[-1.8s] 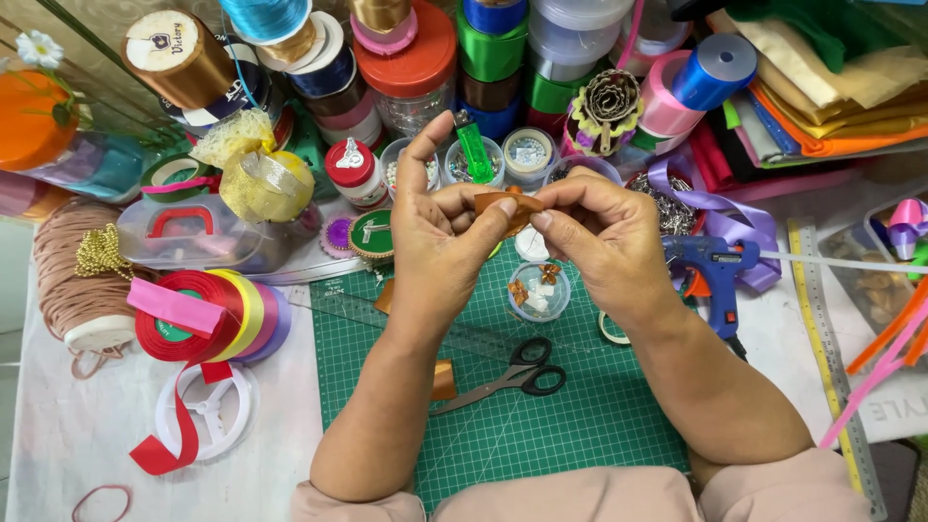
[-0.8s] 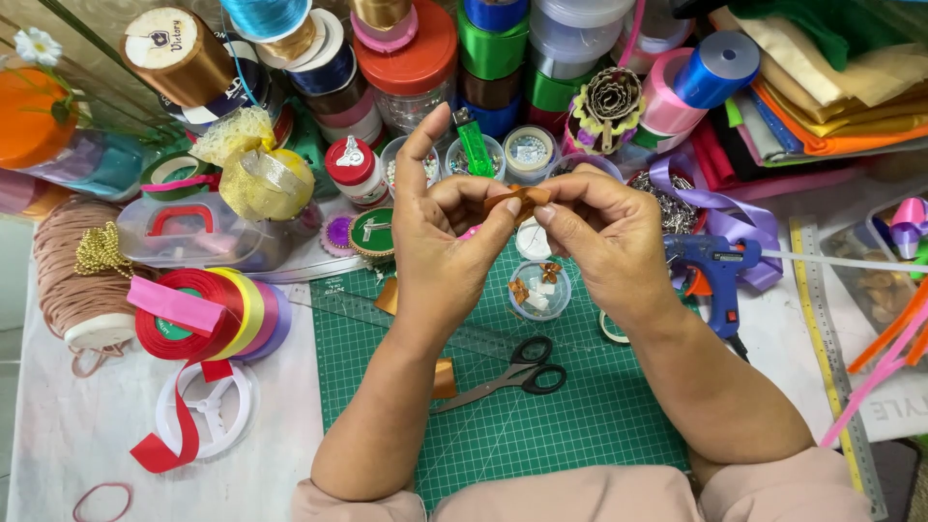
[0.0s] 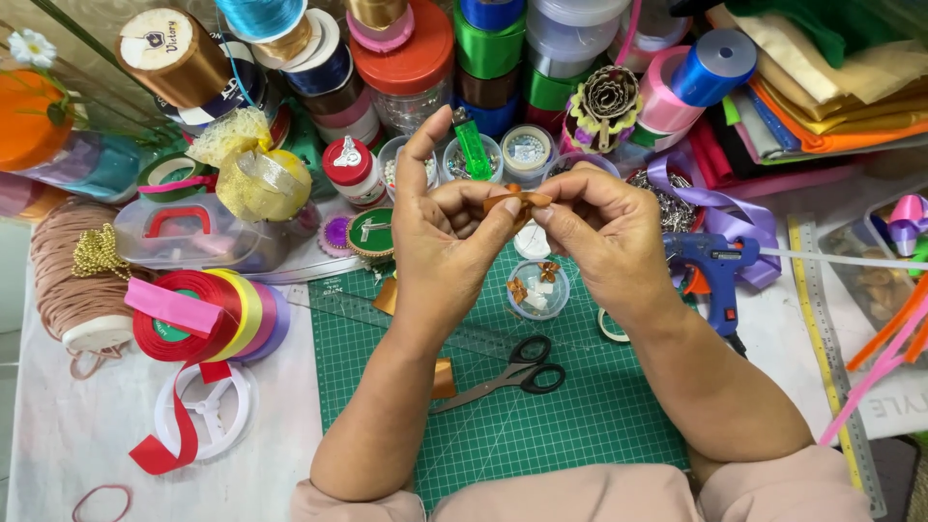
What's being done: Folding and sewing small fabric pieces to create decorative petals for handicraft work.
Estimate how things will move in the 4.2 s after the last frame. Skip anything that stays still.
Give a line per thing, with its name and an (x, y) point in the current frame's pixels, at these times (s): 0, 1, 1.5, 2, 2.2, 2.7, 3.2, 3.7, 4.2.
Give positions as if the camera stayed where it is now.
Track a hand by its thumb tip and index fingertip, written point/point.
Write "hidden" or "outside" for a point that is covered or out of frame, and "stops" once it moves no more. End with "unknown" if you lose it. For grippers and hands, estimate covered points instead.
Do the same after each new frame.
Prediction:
copper-brown satin fabric piece: (518, 202) (517, 200) (517, 200) (521, 199) (523, 203) (518, 211) (520, 215) (521, 214) (516, 221)
right hand: (535, 208)/(532, 201) (532, 208)/(528, 199) (534, 203)/(524, 192) (536, 204)/(531, 196) (534, 204)/(531, 198) (532, 208)/(528, 202) (533, 209)/(528, 203) (530, 211)/(531, 204) (533, 231)/(517, 196)

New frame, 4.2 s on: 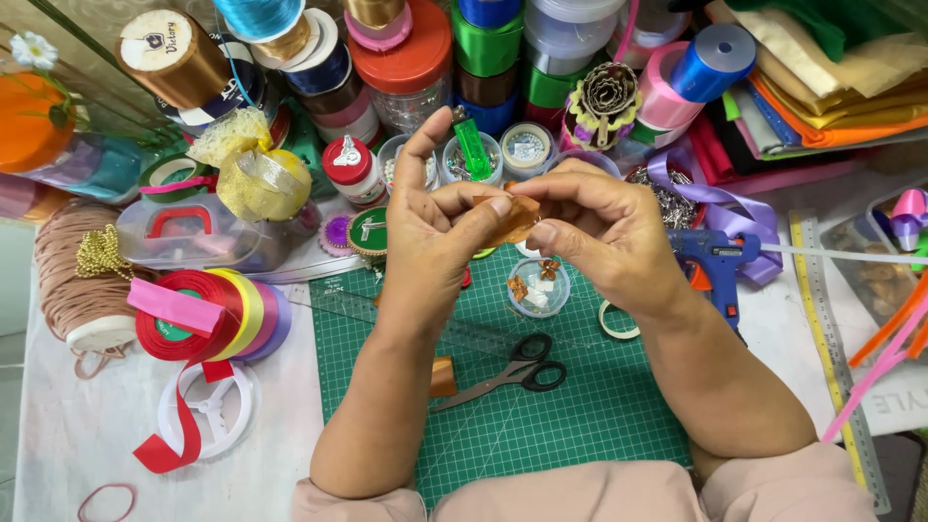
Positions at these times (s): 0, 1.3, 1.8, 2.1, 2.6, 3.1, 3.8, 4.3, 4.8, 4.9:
copper-brown satin fabric piece: (515, 219) (540, 217) (491, 203) (383, 168) (441, 181) (489, 203) (471, 208) (455, 209) (476, 202) (483, 200)
sewing needle with white thread: (531, 209) (608, 161) (825, 179) (762, 182) (660, 188) (560, 193) (916, 37) (759, 100) (497, 209) (504, 208)
left hand: (507, 201)/(454, 116) (544, 232)/(505, 131) (487, 219)/(453, 124) (388, 174)/(336, 102) (448, 191)/(386, 108) (482, 210)/(428, 117) (466, 219)/(416, 117) (451, 219)/(400, 114) (466, 221)/(409, 113) (484, 217)/(418, 112)
right hand: (532, 229)/(515, 193) (616, 155)/(621, 152) outside/(919, 102) unknown

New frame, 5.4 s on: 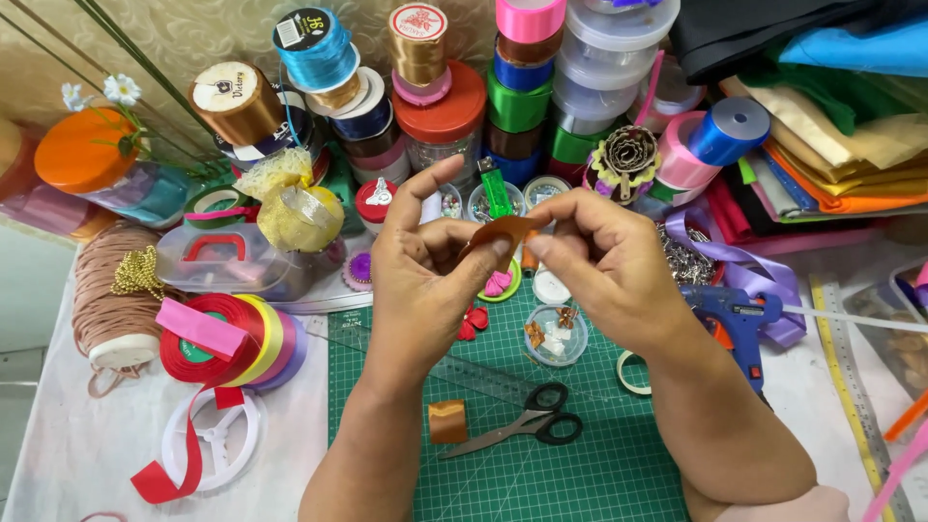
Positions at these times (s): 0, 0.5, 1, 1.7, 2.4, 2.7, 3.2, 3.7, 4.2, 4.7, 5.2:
copper-brown satin fabric piece: (503, 235) (482, 220) (489, 227) (492, 229) (497, 231) (496, 231) (486, 234) (488, 230) (490, 229) (498, 234) (506, 232)
sewing needle with white thread: (528, 238) (517, 222) (515, 242) (517, 242) (518, 243) (519, 243) (515, 246) (517, 242) stops
left hand: (506, 239)/(465, 166) (492, 227)/(473, 183) (495, 234)/(471, 178) (501, 238)/(474, 180) (503, 237)/(476, 182) (500, 238)/(475, 181) (492, 234)/(466, 175) (497, 230)/(461, 171) (497, 231)/(463, 171) (503, 235)/(463, 172) (509, 236)/(468, 173)
right hand: (540, 239)/(527, 238) (527, 245)/(516, 218) (520, 253)/(514, 235) (521, 251)/(512, 236) (521, 250)/(513, 236) (521, 249)/(515, 238) (516, 253)/(511, 243) (520, 248)/(515, 242) (520, 247)/(517, 241) (520, 245)/(516, 234) (521, 245)/(512, 229)

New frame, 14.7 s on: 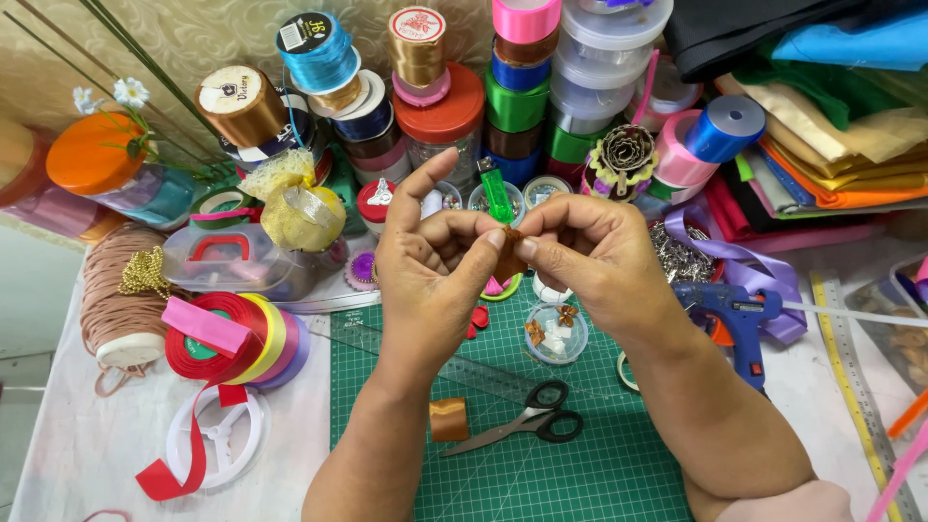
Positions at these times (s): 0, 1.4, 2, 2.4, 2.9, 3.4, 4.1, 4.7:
copper-brown satin fabric piece: (509, 252) (505, 260) (511, 259) (520, 251) (530, 243) (430, 225) (463, 223) (462, 214)
sewing needle with white thread: hidden (505, 238) (522, 233) (536, 229) (675, 153) (921, 183) (795, 159) (692, 139)
left hand: (497, 233)/(454, 158) (492, 235)/(460, 159) (513, 241)/(479, 166) (536, 258)/(496, 171) (517, 261)/(490, 171) (409, 219)/(367, 147) (437, 225)/(393, 149) (441, 226)/(394, 150)
right hand: (518, 244)/(518, 241) (524, 270)/(501, 231) (528, 241)/(517, 224) (539, 227)/(540, 227) (695, 135)/(686, 144) outside/(917, 140) (524, 258)/(519, 204) (710, 132)/(706, 148)

